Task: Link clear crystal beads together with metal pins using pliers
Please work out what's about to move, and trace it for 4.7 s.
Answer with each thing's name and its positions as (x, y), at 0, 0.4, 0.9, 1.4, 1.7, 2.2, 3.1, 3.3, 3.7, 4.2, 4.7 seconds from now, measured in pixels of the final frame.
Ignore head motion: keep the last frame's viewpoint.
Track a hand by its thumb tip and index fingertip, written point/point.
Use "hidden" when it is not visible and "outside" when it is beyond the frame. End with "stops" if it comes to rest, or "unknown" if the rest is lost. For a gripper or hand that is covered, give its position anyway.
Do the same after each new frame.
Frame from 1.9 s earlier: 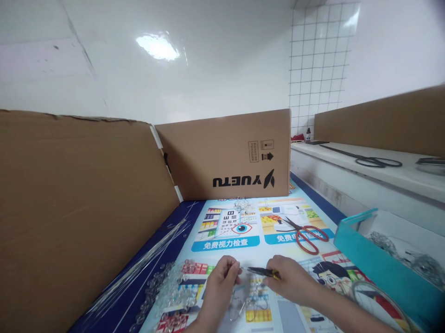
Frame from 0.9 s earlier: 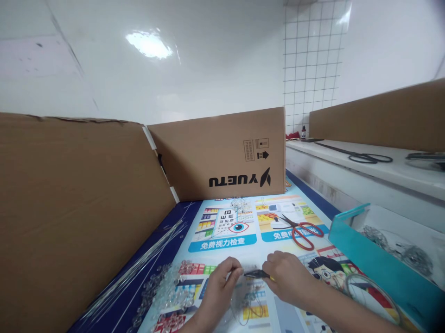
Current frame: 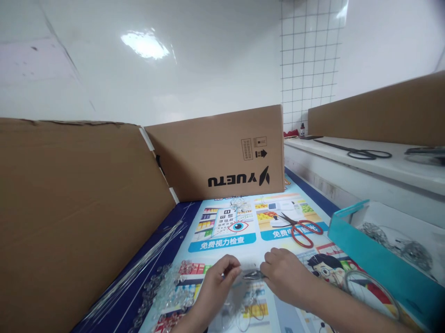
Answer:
yellow-handled pliers: (261, 275) (265, 278) (266, 267) (269, 264) (269, 264) (269, 264) (269, 264) (269, 264) (269, 264) (268, 270) (264, 268)
linked crystal bead and wire piece: (247, 299) (245, 301) (242, 305) (237, 315) (236, 316) (238, 309) (241, 309) (240, 309) (242, 309) stops
left hand: (239, 267)/(239, 271) (239, 276)/(242, 279) (233, 282)/(237, 284) (227, 283)/(230, 289) (228, 281)/(232, 287) (233, 275)/(234, 280) (235, 283)/(239, 283) (236, 283)/(241, 284) (238, 288)/(241, 286) (239, 284)/(241, 285) (238, 280)/(240, 283)
right hand: (267, 275)/(268, 276) (266, 280)/(270, 278) (263, 278)/(266, 268) (252, 321)/(251, 308) (254, 319)/(250, 310) (256, 318)/(251, 315) (259, 318)/(253, 315) (259, 317)/(253, 315) (260, 320)/(254, 315) (276, 283)/(268, 269) (277, 279)/(270, 272)

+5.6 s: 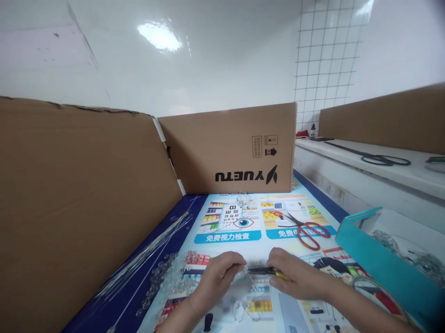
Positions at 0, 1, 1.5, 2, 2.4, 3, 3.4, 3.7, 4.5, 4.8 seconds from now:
right hand: (276, 284)/(269, 273) (272, 281)/(272, 275) (272, 282)/(271, 275) (272, 285)/(270, 278) (271, 285)/(271, 280) (270, 281)/(268, 276) (268, 278)/(271, 280) (268, 279)/(269, 280) (268, 283)/(267, 281) (268, 278)/(268, 278)

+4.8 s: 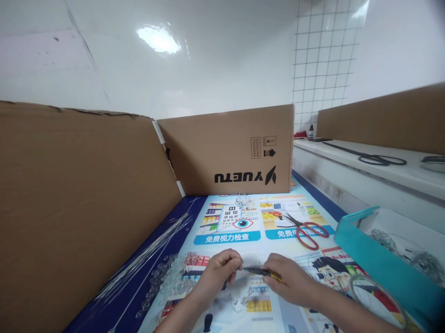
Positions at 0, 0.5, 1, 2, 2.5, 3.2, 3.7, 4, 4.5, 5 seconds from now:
yellow-handled pliers: (267, 272) (269, 262) stops
linked crystal bead and wire piece: (243, 292) (243, 298) (243, 295) (241, 305) (241, 301) (245, 299) (245, 302) stops
left hand: (240, 258)/(241, 266) (242, 265)/(246, 259) (233, 276)/(241, 278) (236, 285)/(244, 280) (235, 295)/(247, 286) (235, 296)/(250, 277) unknown
right hand: (268, 278)/(267, 278) (271, 266)/(268, 262) (256, 272)/(244, 268) (254, 332)/(252, 286) (264, 299)/(254, 286) (266, 293)/(253, 283) (264, 291)/(252, 286) (262, 286)/(255, 287) (265, 298)/(252, 283) (259, 310)/(251, 283)

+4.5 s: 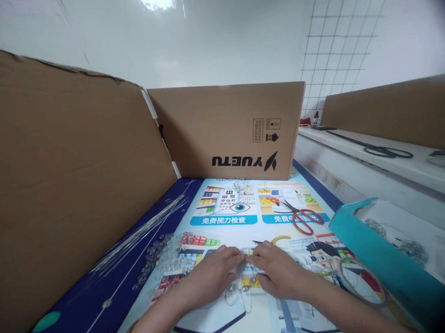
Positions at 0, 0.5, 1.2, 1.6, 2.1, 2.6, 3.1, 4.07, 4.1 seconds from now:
linked crystal bead and wire piece: (241, 280) (241, 281) (241, 281) (242, 279) (245, 274) (249, 275) stops
left hand: (234, 274)/(249, 259) (232, 277)/(250, 261) (233, 277)/(247, 264) (233, 275)/(248, 262) (235, 279)/(239, 284) (235, 285)/(241, 287) (237, 283)/(243, 286) (238, 289)/(238, 299) (238, 289)/(238, 299)
right hand: (260, 277)/(248, 264) (254, 288)/(247, 264) (252, 283)/(247, 265) (255, 279)/(249, 270) (257, 278)/(250, 274) (261, 277)/(251, 272) (260, 278)/(254, 267) (261, 278)/(258, 274) (261, 278)/(258, 273)

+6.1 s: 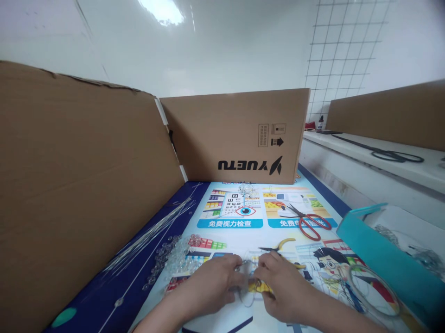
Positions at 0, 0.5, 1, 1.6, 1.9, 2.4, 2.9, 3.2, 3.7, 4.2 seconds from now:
linked crystal bead and wire piece: (248, 279) (247, 278) (243, 277) (246, 276) (246, 276) (247, 277) (247, 276) (251, 275) (256, 274) (255, 275)
left hand: (236, 296)/(244, 294) (233, 296)/(244, 287) (226, 270)/(232, 268) (230, 275)/(247, 260) (231, 273)/(251, 260) (229, 274)/(250, 263) (230, 275)/(251, 267) (229, 276)/(252, 276) (241, 285)/(259, 272) (246, 288)/(253, 287)
right hand: (268, 296)/(258, 283) (269, 291)/(257, 278) (267, 293)/(253, 271) (265, 293)/(252, 271) (265, 292)/(253, 272) (266, 292)/(253, 267) (267, 284)/(255, 266) (269, 282)/(255, 267) stops

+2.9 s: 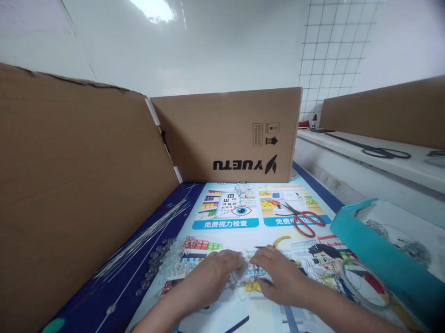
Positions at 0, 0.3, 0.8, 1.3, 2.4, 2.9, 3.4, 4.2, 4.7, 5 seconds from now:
linked crystal bead and wire piece: (243, 275) (247, 274) (252, 273) (251, 274) (244, 272) stops
left hand: (226, 275)/(247, 266) (225, 277)/(248, 275) (236, 285)/(255, 271) (242, 287)/(249, 286) (228, 267)/(237, 259) (226, 277)/(240, 259) (225, 287)/(240, 256) (222, 286)/(220, 289) (228, 282)/(224, 285) (226, 281)/(224, 286)
right hand: (263, 282)/(250, 264) (265, 280)/(251, 266) (265, 280)/(252, 267) (266, 279)/(251, 267) (266, 277)/(251, 263) (258, 281)/(249, 259) (254, 290)/(248, 256) stops

